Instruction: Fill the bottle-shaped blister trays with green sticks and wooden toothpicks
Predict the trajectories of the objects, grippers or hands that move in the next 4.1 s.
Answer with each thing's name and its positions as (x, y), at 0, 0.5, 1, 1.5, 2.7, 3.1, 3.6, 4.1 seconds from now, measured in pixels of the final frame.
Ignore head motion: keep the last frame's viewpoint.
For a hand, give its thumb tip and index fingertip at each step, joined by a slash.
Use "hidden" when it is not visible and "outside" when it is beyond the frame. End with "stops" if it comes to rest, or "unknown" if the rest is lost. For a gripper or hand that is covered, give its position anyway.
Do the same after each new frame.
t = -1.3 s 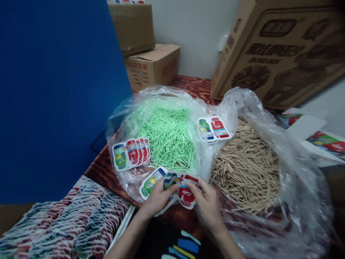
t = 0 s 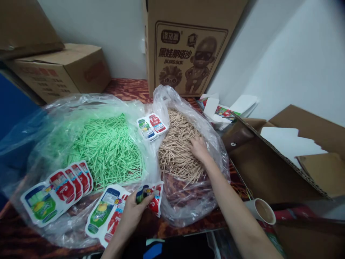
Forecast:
green and red bottle-print pouch: (150, 197) (145, 196) (143, 197) stops
bunch of tan wooden sticks: hidden hidden (194, 145) (188, 161) (175, 171) (185, 158) (170, 185) (171, 186)
left hand: (154, 194)/(152, 193) (149, 193)/(147, 195) (147, 195)/(146, 197) (148, 195)/(146, 195) (147, 196)/(145, 194) (146, 197)/(144, 195) stops
right hand: (191, 145)/(189, 145) (192, 140)/(191, 143) (191, 142)/(192, 144) (189, 155)/(188, 155) (175, 169)/(174, 169) (186, 157)/(181, 155) (167, 183)/(164, 182) (167, 185)/(163, 188)

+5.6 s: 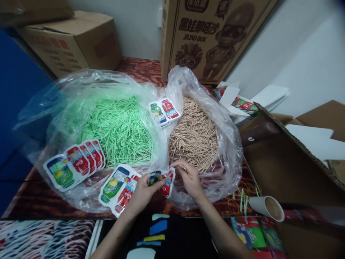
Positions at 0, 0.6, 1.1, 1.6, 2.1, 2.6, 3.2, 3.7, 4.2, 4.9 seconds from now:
green and red bottle-print pouch: (162, 181) (164, 181) (160, 182) (160, 184) (158, 185) (153, 176) (118, 176) (70, 165) (73, 166) (73, 166)
bunch of tan wooden sticks: (181, 168) (200, 152) (180, 165) (181, 162) (167, 167) (162, 170) hidden hidden hidden hidden
left hand: (165, 181)/(163, 181) (166, 183)/(162, 183) (163, 184)/(159, 184) (163, 185)/(160, 184) (161, 186)/(159, 182) (154, 178)/(153, 172) (115, 176)/(117, 173) (70, 160)/(60, 160) (110, 176)/(107, 167) (131, 182)/(129, 172)
right hand: (177, 167)/(172, 169) (199, 152)/(197, 155) (186, 169)/(181, 169) (181, 155)/(179, 151) (168, 156)/(168, 160) (165, 169)/(159, 165) (153, 165)/(147, 163) (152, 149)/(153, 147) (149, 152)/(154, 148) (148, 148)/(148, 149)

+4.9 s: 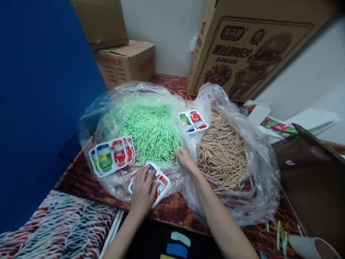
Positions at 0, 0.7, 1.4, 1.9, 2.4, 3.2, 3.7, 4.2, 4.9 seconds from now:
green and red bottle-print pouch: (151, 184) (151, 184) (151, 184) (151, 184) (151, 184) (151, 184) (148, 181) (147, 182) (145, 182)
bunch of green sticks: (176, 154) (171, 166) (178, 150) (177, 149) (175, 154) (178, 180) (179, 188) stops
left hand: (157, 182)/(155, 172) (159, 165)/(156, 154) (155, 177)/(157, 174) (155, 178)/(157, 176) (157, 179)/(160, 175) (164, 176)/(171, 172) (145, 174)/(144, 167) (140, 169)/(138, 171) (136, 170)/(138, 169)
right hand: (174, 152)/(174, 153) (167, 167)/(168, 169) (176, 149)/(175, 150) (176, 148)/(176, 151) (174, 149)/(174, 150) (175, 180)/(173, 178) (175, 187)/(170, 190) stops

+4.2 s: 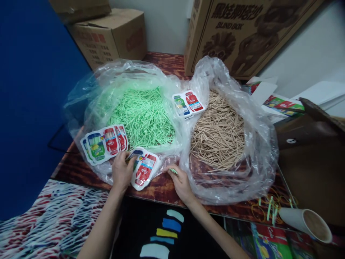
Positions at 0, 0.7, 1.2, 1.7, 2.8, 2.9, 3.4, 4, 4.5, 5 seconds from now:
green and red bottle-print pouch: (140, 168) (135, 167) (162, 184) (163, 176) (181, 161) (186, 163) (204, 173) (208, 174) (213, 181) (207, 176)
bunch of green sticks: (173, 171) (174, 169) (178, 143) (166, 155) hidden hidden hidden hidden hidden hidden
left hand: (134, 156)/(131, 158) (128, 157)/(131, 155) (160, 166)/(162, 168) (160, 163)/(162, 162) (167, 170)/(169, 169) (168, 169)/(170, 168) (181, 178)/(180, 172) (187, 175)/(186, 172) (183, 179)/(183, 171) (190, 173)/(185, 175)
right hand: (169, 170)/(164, 173) (170, 169)/(165, 172) (179, 136)/(178, 137) (169, 157)/(165, 147) (177, 164)/(179, 171) (179, 164)/(182, 172) (184, 166)/(190, 177) (192, 166)/(197, 176) (191, 167)/(191, 175) (189, 167)/(192, 176)

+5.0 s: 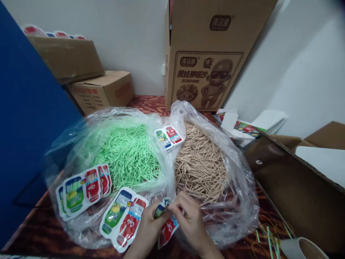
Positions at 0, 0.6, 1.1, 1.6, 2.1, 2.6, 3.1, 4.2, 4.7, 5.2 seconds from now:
green and red bottle-print pouch: (165, 219) (157, 218) (156, 219) (156, 220) (166, 206) (152, 202) (149, 209) (157, 217) (159, 220) (162, 216)
bunch of tan wooden sticks: hidden hidden (202, 164) (201, 172) (188, 199) (189, 200) (188, 209) (183, 207) (181, 208) (175, 195)
left hand: (173, 213)/(169, 216) (161, 214)/(156, 219) (161, 214)/(157, 217) (161, 217)/(157, 220) (170, 204)/(169, 195) (158, 200)/(157, 196) (153, 209)/(150, 207) (160, 215)/(158, 217) (162, 217)/(161, 216) (164, 215)/(162, 217)
right hand: (171, 206)/(175, 217) (201, 172)/(198, 172) (203, 166)/(204, 171) (203, 174)/(199, 175) (183, 198)/(180, 198) (184, 202)/(181, 202) (182, 208)/(178, 210) (179, 207)/(172, 208) (176, 207)/(171, 209) (176, 186)/(174, 189)

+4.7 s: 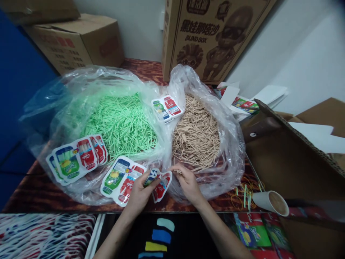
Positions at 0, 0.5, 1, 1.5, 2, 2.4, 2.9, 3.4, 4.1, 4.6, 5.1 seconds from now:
green and red bottle-print pouch: (158, 182) (160, 179) (160, 175) (145, 178) (103, 170) (69, 163) stops
bunch of tan wooden sticks: (178, 173) (175, 161) (166, 163) hidden hidden hidden hidden hidden hidden hidden hidden
bunch of green sticks: hidden hidden hidden hidden hidden hidden (153, 139) (148, 136) (147, 163) (151, 170) (153, 179)
left hand: (160, 180)/(160, 179) (163, 178)/(160, 180) (157, 176)/(159, 175) (144, 177)/(145, 177) unknown
right hand: (175, 171)/(169, 174) (176, 153)/(174, 157) (173, 165)/(167, 161) (156, 172)/(150, 176) (144, 147)/(148, 144) (150, 147)/(150, 147) (150, 134)/(150, 136) (145, 130)/(147, 132) (143, 163)/(145, 165) (147, 172)/(147, 172) (149, 180)/(146, 181)

